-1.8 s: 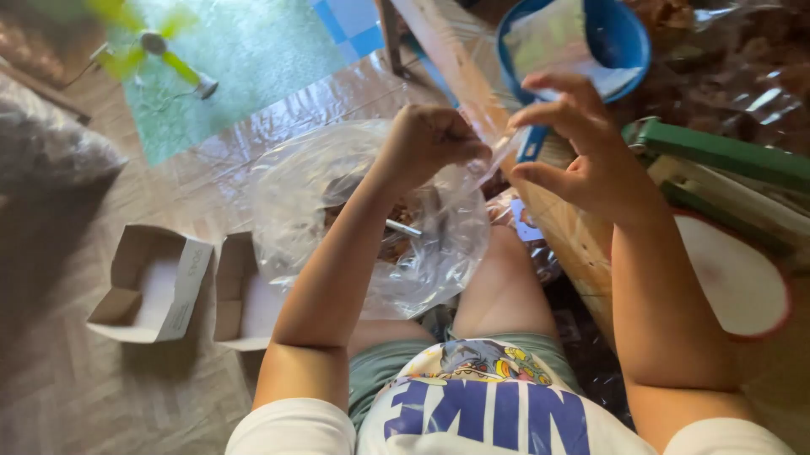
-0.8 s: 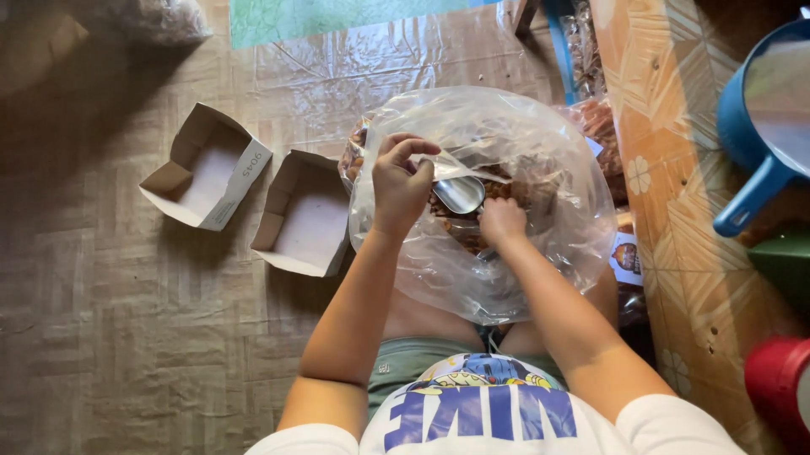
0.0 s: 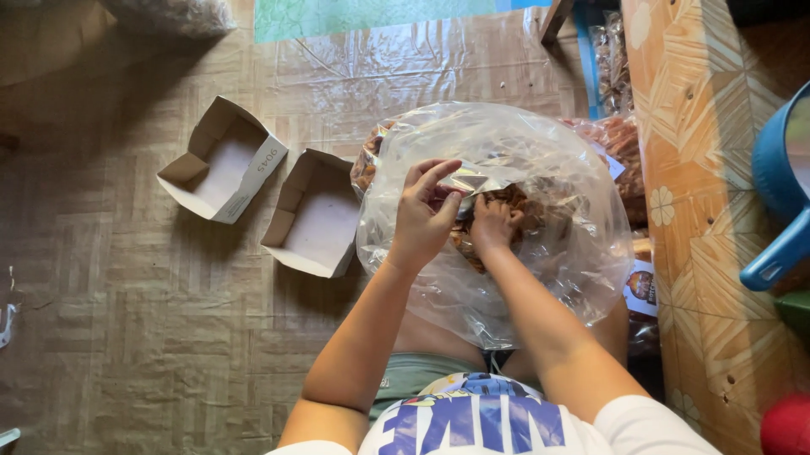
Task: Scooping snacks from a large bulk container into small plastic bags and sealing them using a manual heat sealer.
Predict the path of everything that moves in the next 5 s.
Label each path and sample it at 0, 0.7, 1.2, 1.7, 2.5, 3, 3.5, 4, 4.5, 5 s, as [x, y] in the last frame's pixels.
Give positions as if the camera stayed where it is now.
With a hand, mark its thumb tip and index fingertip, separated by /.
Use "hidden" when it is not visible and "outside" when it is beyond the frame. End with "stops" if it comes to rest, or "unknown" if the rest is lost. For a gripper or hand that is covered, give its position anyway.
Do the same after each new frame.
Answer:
metal scoop: [466, 206] [493, 221] [518, 234] [565, 246] [571, 241] [504, 240] [492, 230] [479, 220] stops
small clear plastic bag: [471, 182] [483, 185] [505, 195] [511, 227] [511, 226] [506, 220] [553, 269] [523, 265] [517, 266] [515, 264]
left hand: [455, 195]/[459, 162] [466, 194]/[471, 160] [482, 202]/[485, 169] [507, 244]/[519, 211] [502, 237]/[510, 199] [520, 229]/[504, 176] [554, 311]/[547, 185] [537, 266]/[540, 226] [530, 252]/[528, 237] [528, 251]/[523, 230]
right hand: [476, 212]/[479, 197] [465, 237]/[460, 228] [553, 255]/[544, 240] [608, 270]/[600, 255] [629, 263]/[615, 257] [526, 285]/[531, 256] [521, 296]/[529, 269] [509, 299]/[514, 280] [516, 292]/[515, 276] [517, 303]/[515, 277]

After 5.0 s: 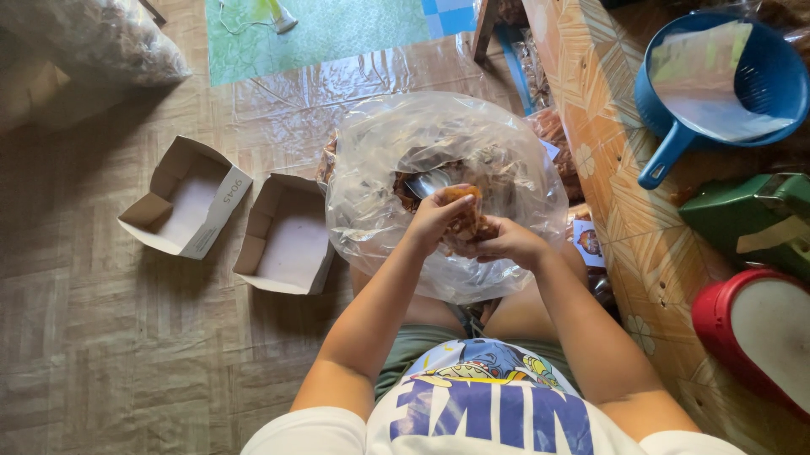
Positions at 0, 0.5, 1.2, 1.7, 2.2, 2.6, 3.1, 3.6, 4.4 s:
small clear plastic bag: [463, 216] [463, 223] [465, 218] [460, 219] [463, 228] [478, 174] [499, 161] [775, 204] outside
left hand: [471, 199]/[465, 186] [461, 197]/[461, 186] [466, 205]/[465, 194] [453, 192]/[457, 198] [421, 172]/[442, 181] [427, 180]/[461, 151] [482, 189]/[465, 139] [729, 216]/[780, 171] outside
right hand: [470, 251]/[466, 230] [466, 248]/[464, 226] [464, 249]/[462, 226] [462, 254]/[459, 229] [471, 259]/[466, 235] [483, 203]/[491, 173] [547, 184]/[496, 142] [727, 221]/outside outside

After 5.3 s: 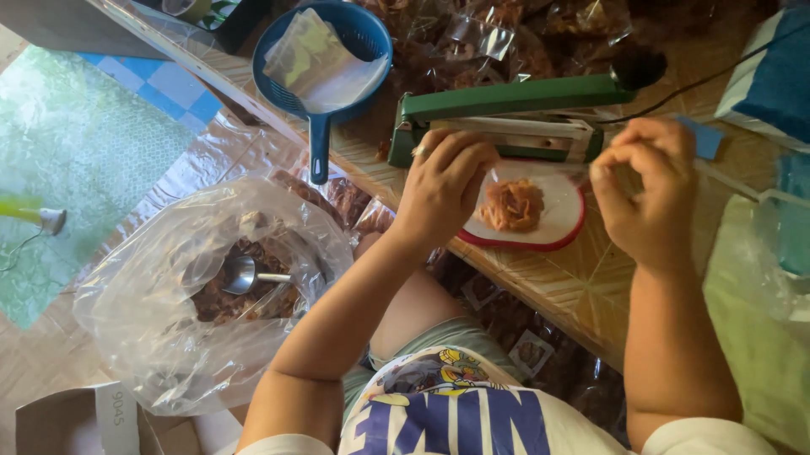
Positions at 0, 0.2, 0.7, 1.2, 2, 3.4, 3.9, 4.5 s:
small clear plastic bag: [516, 198] [511, 189] [513, 179] [513, 174] [521, 185] [540, 164] stops
green manual heat sealer: [519, 114] [519, 114] [519, 114] [519, 114] [530, 112] [507, 129] stops
left hand: [490, 165]/[495, 155] [484, 139]/[489, 136] [474, 137]/[485, 136] [466, 141]/[481, 125] [524, 48]/[520, 69] [550, 145]/[557, 153] [543, 162]/[546, 164] [546, 163]/[545, 166]
right hand: [596, 162]/[603, 170] [566, 149]/[571, 147] [559, 137]/[561, 136] [551, 126]/[556, 122] [549, 129]/[548, 120] [589, 32]/[577, 97] [597, 27]/[578, 91] [606, 20]/[582, 78]

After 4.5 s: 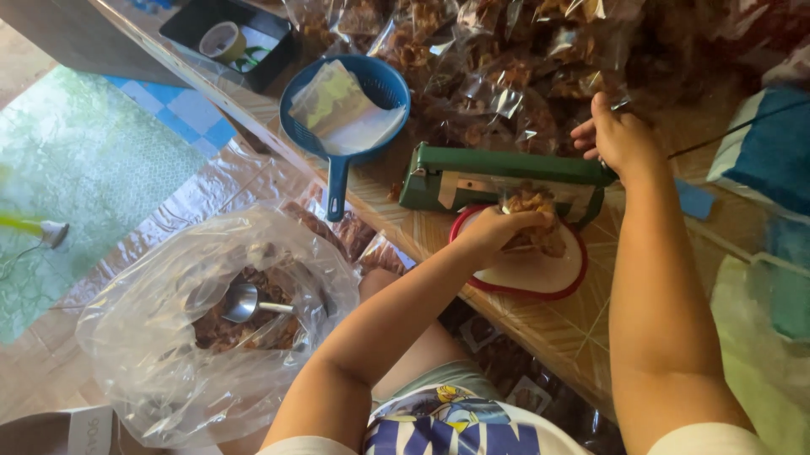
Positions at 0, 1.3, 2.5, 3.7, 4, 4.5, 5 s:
small clear plastic bag: hidden hidden [392, 127] [193, 270] [190, 273] [185, 279] [176, 287]
green manual heat sealer: [510, 178] [525, 166] stops
left hand: [543, 217]/[541, 218] [529, 284]/[532, 232] [373, 132]/[381, 129] [177, 297]/[175, 274] [183, 297]/[178, 274] [178, 296]/[170, 277] [168, 301]/[161, 281]
right hand: [600, 94]/[577, 141] [555, 271]/[546, 218] [430, 151]/[427, 129] [280, 274]/[284, 272] [292, 275]/[295, 272] [276, 283]/[271, 277] [277, 310]/[268, 303]

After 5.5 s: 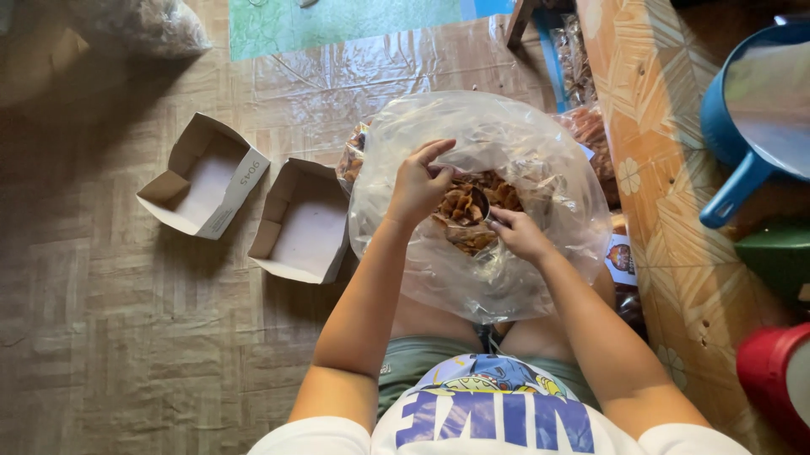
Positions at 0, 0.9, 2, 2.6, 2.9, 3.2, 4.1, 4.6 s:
metal scoop: [468, 206] [552, 208] [453, 213] [477, 216] [541, 210] [541, 199] [499, 231] [499, 231]
small clear plastic bag: [461, 169] [507, 202] [462, 173] [459, 159] [469, 191] [485, 190] [490, 205] [493, 230]
left hand: [450, 172]/[457, 141] [499, 212]/[512, 180] [469, 178]/[460, 138] [456, 148]/[449, 108] [480, 198]/[472, 154] [490, 211]/[482, 168] [480, 199]/[496, 161] [491, 209]/[485, 190]
right hand: [489, 225]/[485, 208] [603, 224]/[591, 214] [482, 223]/[472, 210] [512, 240]/[507, 220] [591, 235]/[579, 211] [590, 222]/[580, 196] [478, 247]/[502, 185] [506, 206]/[495, 209]

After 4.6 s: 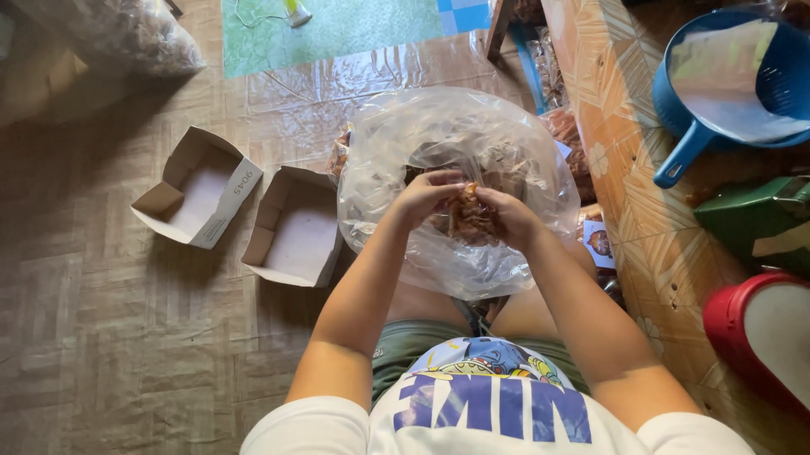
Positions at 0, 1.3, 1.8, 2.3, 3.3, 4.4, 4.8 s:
small clear plastic bag: [468, 210] [467, 213] [502, 168] [689, 163] outside outside [809, 301]
left hand: [465, 189]/[460, 174] [462, 198]/[459, 184] [452, 152]/[483, 129] [646, 206]/[657, 138] outside outside outside
right hand: [478, 186]/[469, 190] [473, 217]/[471, 201] [520, 155]/[511, 133] [690, 234]/[717, 138] outside outside outside

